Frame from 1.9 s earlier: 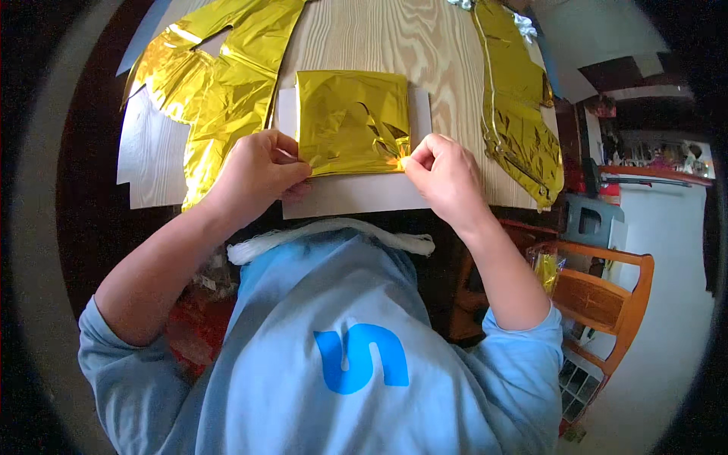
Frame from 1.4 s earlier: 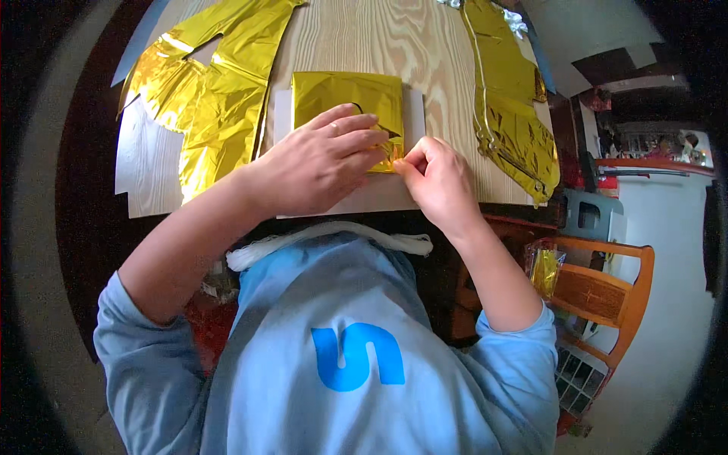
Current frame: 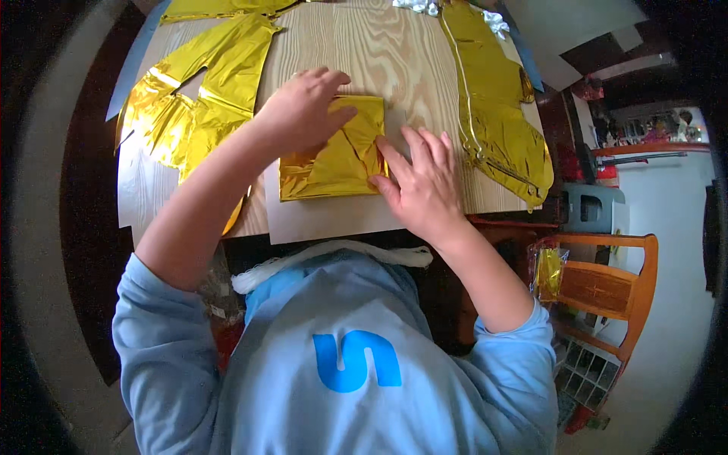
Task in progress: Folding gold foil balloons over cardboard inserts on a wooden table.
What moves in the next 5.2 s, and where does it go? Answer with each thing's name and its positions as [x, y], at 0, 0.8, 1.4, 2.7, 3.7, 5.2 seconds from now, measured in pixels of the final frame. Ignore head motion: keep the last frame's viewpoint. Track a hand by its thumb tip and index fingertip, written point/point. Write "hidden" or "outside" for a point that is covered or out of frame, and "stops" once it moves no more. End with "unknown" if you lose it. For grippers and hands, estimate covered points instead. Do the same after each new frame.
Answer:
folded gold foil balloon: [333, 148] [330, 143] [331, 148] [333, 147] [342, 182] [337, 230]
grey cardboard sheet: [336, 212] [336, 212] [336, 212] [336, 212] [351, 247] [365, 288]
left hand: [352, 116]/[345, 85] [371, 224]/[379, 157] [317, 266]/[294, 195] [334, 249]/[330, 175] [335, 283]/[335, 205] [359, 158]/[336, 154]
right hand: [377, 179]/[385, 142] [378, 178]/[385, 140] [380, 176]/[383, 136] [344, 245]/[335, 183] [409, 239]/[401, 241] [407, 262]/[400, 239]

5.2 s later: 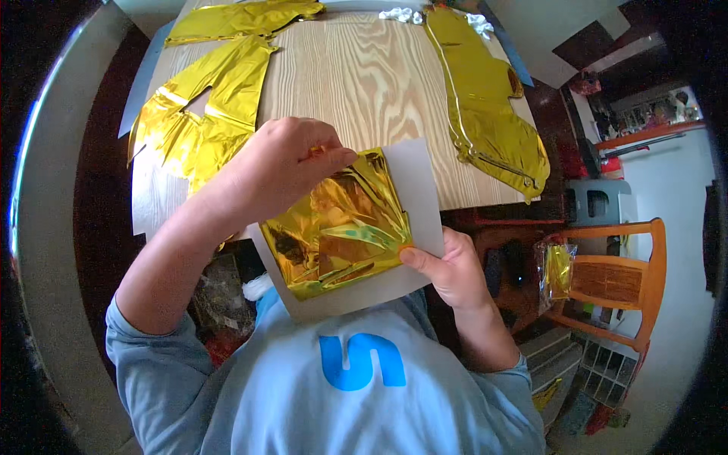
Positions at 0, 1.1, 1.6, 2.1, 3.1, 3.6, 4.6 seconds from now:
folded gold foil balloon: [336, 225] [369, 221] [357, 180] [355, 171] [341, 173] [351, 167] [343, 172]
grey cardboard sheet: [364, 279] [384, 289] [363, 233] [360, 226] [349, 230] stops
left hand: [350, 157]/[331, 156] [366, 164]/[349, 167] [347, 163]/[338, 128] [364, 201]/[349, 141] [351, 198]/[325, 140] [378, 193]/[333, 139] [304, 235]/[310, 213]
right hand: [403, 253]/[396, 233] [432, 248]/[425, 232] [401, 205]/[400, 195] [413, 199]/[429, 190] [351, 171]/[368, 124] [356, 172]/[370, 122] [325, 182]/[321, 134]

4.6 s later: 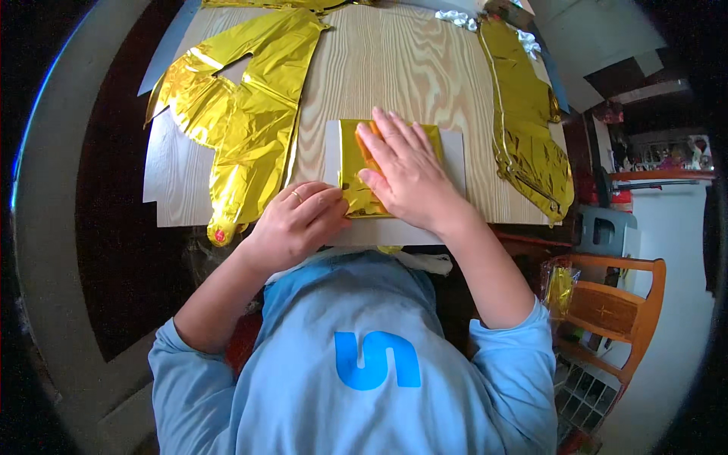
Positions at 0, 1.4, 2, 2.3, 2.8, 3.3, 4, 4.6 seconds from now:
left hand: [336, 227]/[346, 206] [351, 181]/[334, 145] [349, 182]/[340, 144] [349, 182]/[336, 137] [340, 178]/[342, 123] [337, 183]/[357, 128] [337, 176]/[364, 140] [340, 232]/[346, 172]
right hand: [365, 176]/[368, 125] [377, 205]/[371, 181] [452, 193]/[448, 206] [441, 189]/[439, 205] [436, 195]/[436, 213] [435, 202]/[445, 212] [390, 167]/[407, 116] [364, 183]/[391, 126]

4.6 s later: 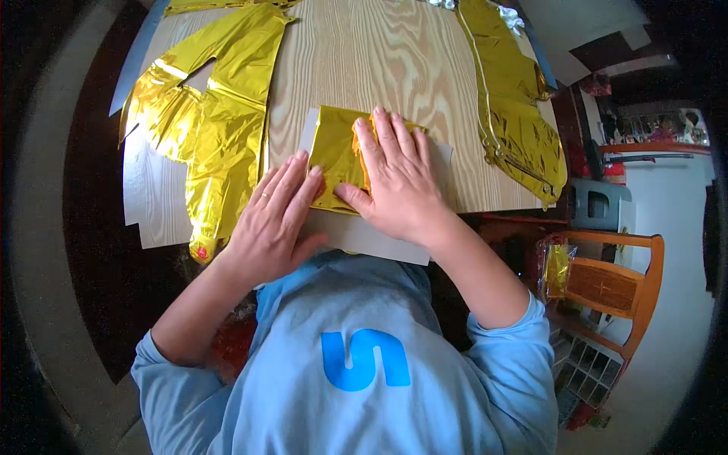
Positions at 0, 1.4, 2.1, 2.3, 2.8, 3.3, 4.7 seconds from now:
folded gold foil balloon: [358, 162] [364, 163] [381, 165] [379, 169] [373, 164] [365, 155] [373, 171]
grey cardboard sheet: [358, 233] [358, 233] [358, 233] [390, 235] [391, 228] [383, 214] [398, 236]
left hand: [322, 235]/[321, 173] [339, 243]/[321, 185] [399, 204]/[389, 129] [383, 197]/[362, 124] [378, 193]/[353, 119] [378, 188]/[351, 117] [365, 187]/[346, 125]
right hand: [342, 181]/[366, 118] [355, 152]/[382, 104] [372, 167]/[400, 118] [407, 171]/[425, 127] [433, 212]/[438, 227] [379, 136]/[394, 98] [465, 239]/[453, 245]

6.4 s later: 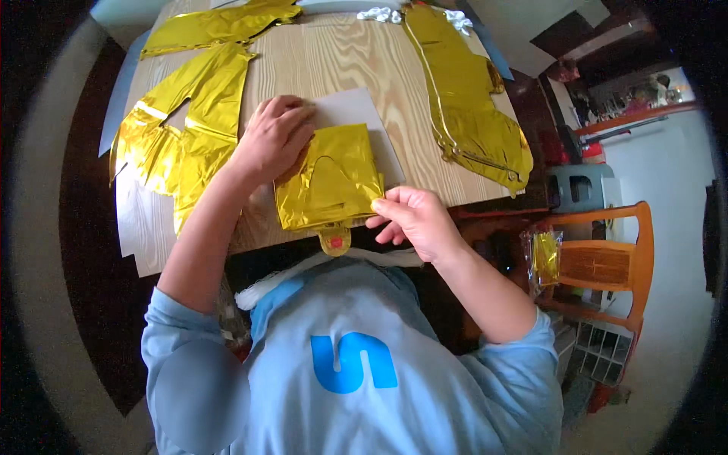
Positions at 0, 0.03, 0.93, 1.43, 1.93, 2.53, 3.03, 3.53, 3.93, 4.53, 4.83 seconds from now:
folded gold foil balloon: [328, 179] [329, 179] [340, 168] [343, 170] [339, 175] [340, 188] [329, 192] [337, 182] [344, 178] stops
grey cardboard sheet: [353, 116] [354, 117] [331, 231] [331, 231] [332, 241] [340, 247] [333, 250] [341, 230] stops
left hand: [308, 127]/[311, 108] [307, 129]/[311, 111] [279, 139]/[287, 118] [305, 146]/[305, 120] [295, 142]/[296, 128] [285, 168]/[272, 148] [273, 183]/[284, 163] [286, 174]/[290, 142] [306, 169]/[316, 148] [323, 234]/[331, 203] [317, 219]/[328, 190]
right hand: [378, 197]/[375, 211] [379, 197]/[375, 209] [397, 140]/[404, 135] [359, 124]/[366, 124] [356, 126]/[362, 135] [342, 139]/[350, 113] [324, 170]/[310, 137] [344, 160]/[333, 126] [349, 156]/[342, 121] [343, 156]/[340, 121] [351, 146]/[347, 112]

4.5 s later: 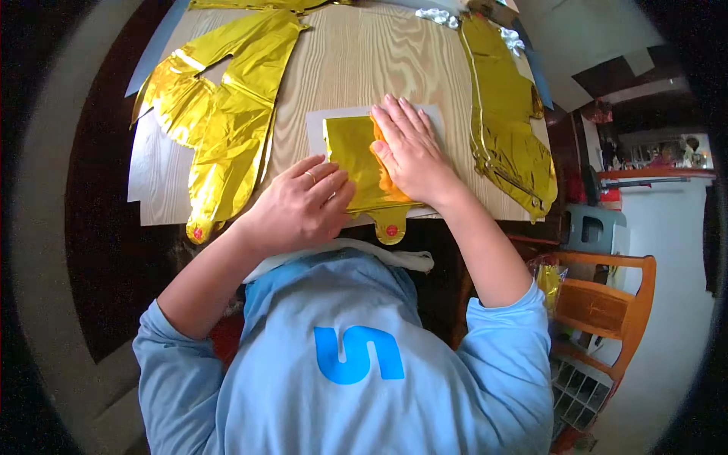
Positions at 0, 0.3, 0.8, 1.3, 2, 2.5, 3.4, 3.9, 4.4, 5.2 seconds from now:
folded gold foil balloon: [366, 164] [369, 160] [379, 155] [379, 149] [383, 140] [380, 136] [380, 130] [372, 150] [366, 153] [378, 159]
left hand: [339, 217]/[354, 187] [336, 201]/[354, 174] [331, 183]/[348, 157] [334, 128]/[350, 111] [330, 158]/[346, 140] [328, 164]/[344, 143] [331, 140]/[343, 127] [341, 199]/[356, 154] [353, 186]/[350, 115] [334, 197]/[357, 135]
right hand: [375, 143]/[377, 107] [384, 135]/[387, 100] [416, 244]/[414, 224] [410, 209]/[402, 197] [447, 110]/[450, 115] [451, 27]/[453, 25] [405, 173]/[408, 149] [416, 150]/[418, 118] [383, 140]/[394, 102] [406, 190]/[391, 166]

